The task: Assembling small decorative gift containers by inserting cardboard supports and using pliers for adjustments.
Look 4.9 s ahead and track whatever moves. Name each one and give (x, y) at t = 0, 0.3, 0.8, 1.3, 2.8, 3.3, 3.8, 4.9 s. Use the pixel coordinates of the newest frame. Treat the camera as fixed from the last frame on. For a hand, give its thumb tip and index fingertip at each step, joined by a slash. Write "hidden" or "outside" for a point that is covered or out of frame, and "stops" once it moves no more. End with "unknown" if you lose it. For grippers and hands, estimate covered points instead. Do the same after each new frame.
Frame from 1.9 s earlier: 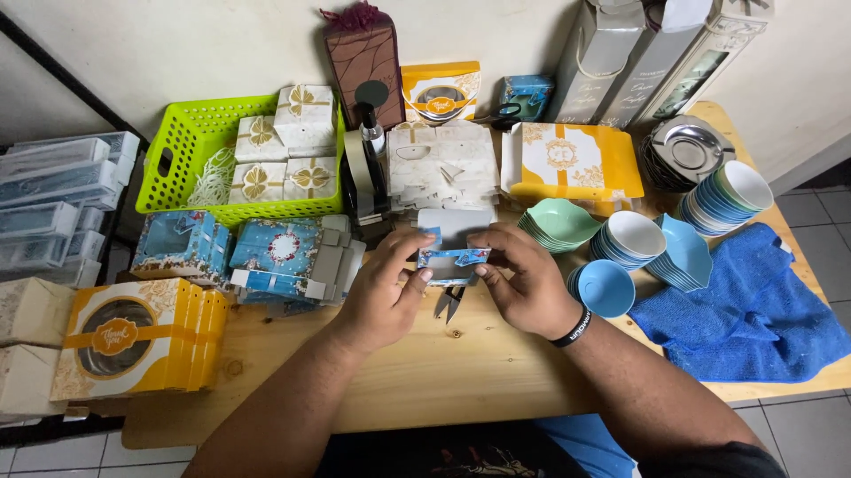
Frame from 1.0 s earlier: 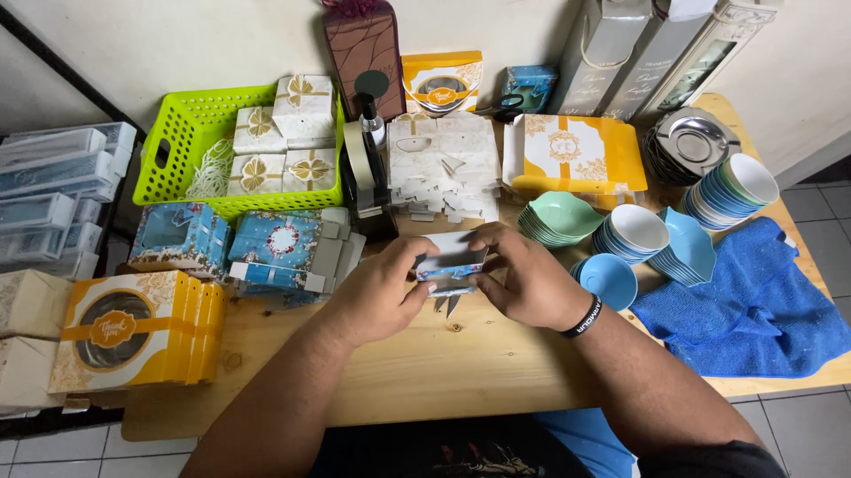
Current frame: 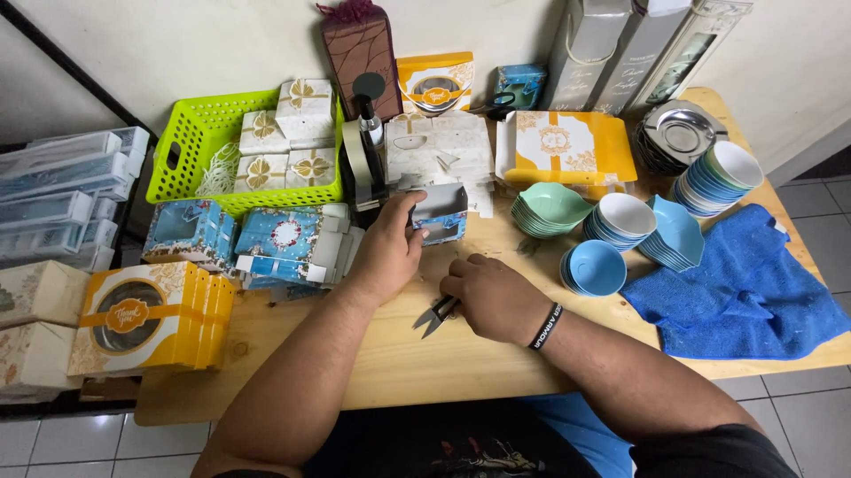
black thread snips: (437, 315) (438, 314) (456, 339) (444, 365) (444, 365) (444, 365) (444, 365) (430, 252)
small round blue bowl: (597, 267) (597, 267) (597, 267) (597, 267) (625, 279) (462, 361) (414, 362) (406, 287)
left hand: (421, 228)/(422, 192) (427, 248)/(413, 189) (408, 350)/(409, 314) outside/(422, 475) (346, 447)/(351, 436) (353, 460)/(357, 439) outside/(356, 456) (429, 323)/(411, 254)
right hand: (458, 308)/(455, 299) (455, 309)/(452, 294) (478, 343)/(468, 314) (597, 308)/(598, 293) (614, 312)/(629, 310) (473, 397)/(479, 383) (464, 356)/(460, 321) (489, 261)/(471, 253)

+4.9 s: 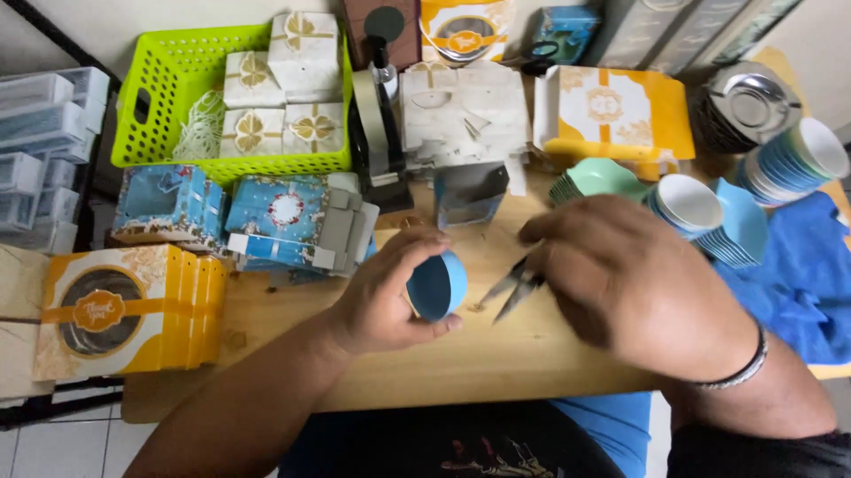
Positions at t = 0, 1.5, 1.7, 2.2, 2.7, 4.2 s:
black thread snips: (515, 284) (453, 260) (458, 252) (460, 260) (462, 252) (455, 273)
left hand: (460, 324)/(444, 246) (454, 320)/(428, 228) (456, 337)/(432, 238) (455, 325)/(424, 231) (442, 316)/(428, 225) (444, 319)/(433, 233)
right hand: (551, 268)/(530, 258) (459, 296)/(440, 251) (466, 285)/(443, 241) (462, 292)/(444, 248) (461, 287)/(446, 241) (454, 296)/(427, 248)

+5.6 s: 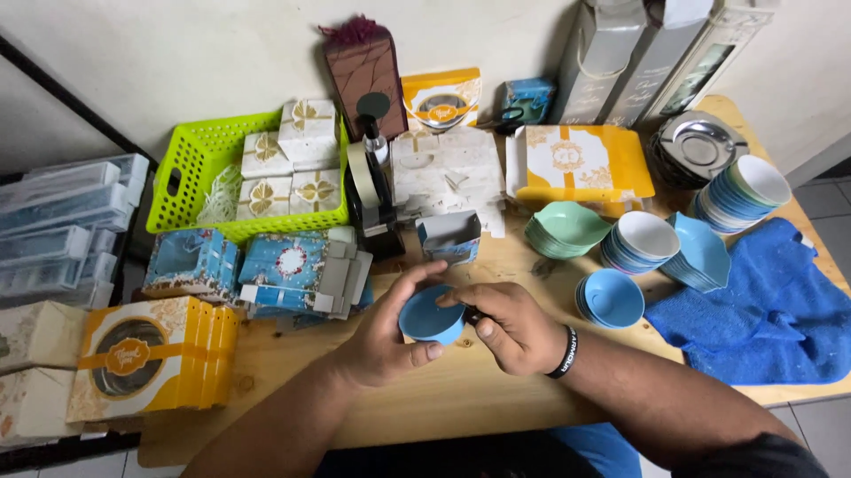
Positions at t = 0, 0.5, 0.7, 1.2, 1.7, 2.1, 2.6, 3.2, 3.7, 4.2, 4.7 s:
black thread snips: (472, 315) (466, 314) (463, 309) (465, 307) (462, 325) (463, 316) (468, 307) (466, 304) stops
small round blue bowl: (432, 316) (429, 313) (430, 310) (430, 309) (427, 305) (423, 300) (435, 305) (434, 304) (437, 303) (432, 307) (435, 297)
left hand: (440, 355)/(438, 266) (454, 351)/(434, 274) (454, 347)/(432, 268) (445, 343)/(430, 269) (456, 341)/(425, 266) (448, 337)/(414, 270) (432, 332)/(432, 283) (443, 338)/(431, 298) (436, 332)/(433, 295) (437, 338)/(430, 287) (439, 330)/(433, 270)
right hand: (484, 319)/(440, 300) (462, 328)/(439, 294) (464, 320)/(442, 294) (461, 312)/(434, 289) (462, 334)/(433, 309) (463, 324)/(439, 308) (466, 315)/(450, 298) (467, 316)/(454, 303) (470, 312)/(457, 299) stops

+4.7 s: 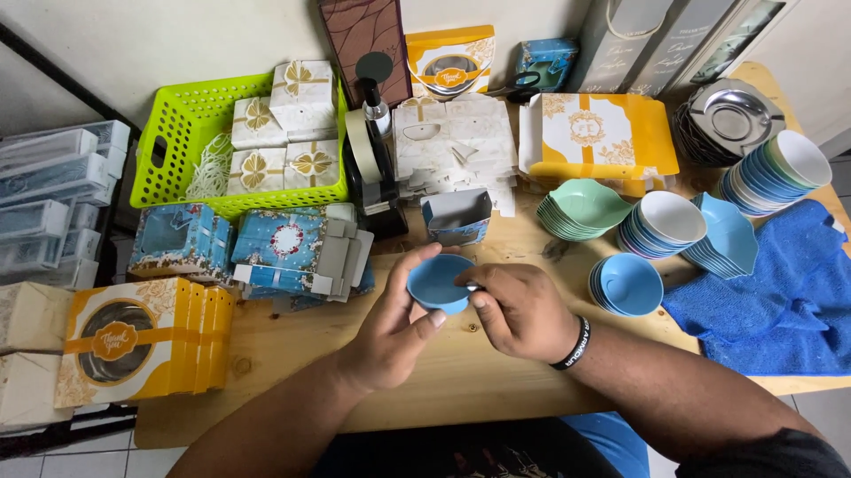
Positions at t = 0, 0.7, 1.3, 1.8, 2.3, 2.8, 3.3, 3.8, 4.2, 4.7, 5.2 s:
left hand: (445, 317)/(440, 253) (453, 318)/(433, 250) (450, 319)/(433, 252) (453, 319)/(428, 254) (446, 319)/(442, 255) (456, 323)/(433, 254) (459, 326)/(433, 249) (454, 315)/(433, 255) (450, 310)/(429, 256) (454, 311)/(427, 256) (453, 311)/(420, 255)
right hand: (478, 294)/(459, 283) (472, 303)/(455, 278) (471, 300)/(454, 279) (468, 307)/(448, 283) (472, 296)/(461, 272) (470, 300)/(455, 284) (470, 304)/(454, 276) (467, 307)/(450, 279) (466, 307)/(449, 288) (468, 305)/(449, 276) (476, 296)/(451, 263)

